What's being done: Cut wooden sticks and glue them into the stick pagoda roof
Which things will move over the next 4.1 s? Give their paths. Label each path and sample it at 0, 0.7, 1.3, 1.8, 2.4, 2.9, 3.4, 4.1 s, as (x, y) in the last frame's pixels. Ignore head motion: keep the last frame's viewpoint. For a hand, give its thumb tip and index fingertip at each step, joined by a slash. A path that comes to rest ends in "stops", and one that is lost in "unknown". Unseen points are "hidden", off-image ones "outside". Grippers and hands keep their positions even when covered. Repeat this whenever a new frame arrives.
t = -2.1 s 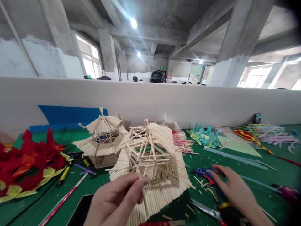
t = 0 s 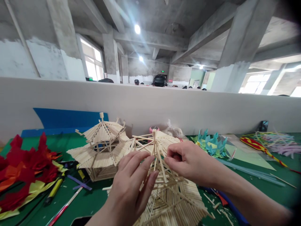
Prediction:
left hand: (151, 172)/(158, 159) (149, 172)/(157, 160) (147, 172)/(157, 161) (146, 172)/(159, 163) (148, 172)/(160, 161) (164, 178)/(166, 165) (164, 179)/(165, 164) (168, 179)/(167, 164)
right hand: (171, 160)/(179, 168) (171, 161)/(180, 167) (170, 161)/(178, 168) (170, 162)/(179, 168) (171, 162)/(180, 169) (172, 164)/(180, 171) (170, 163)/(179, 170) (167, 145)/(168, 151)

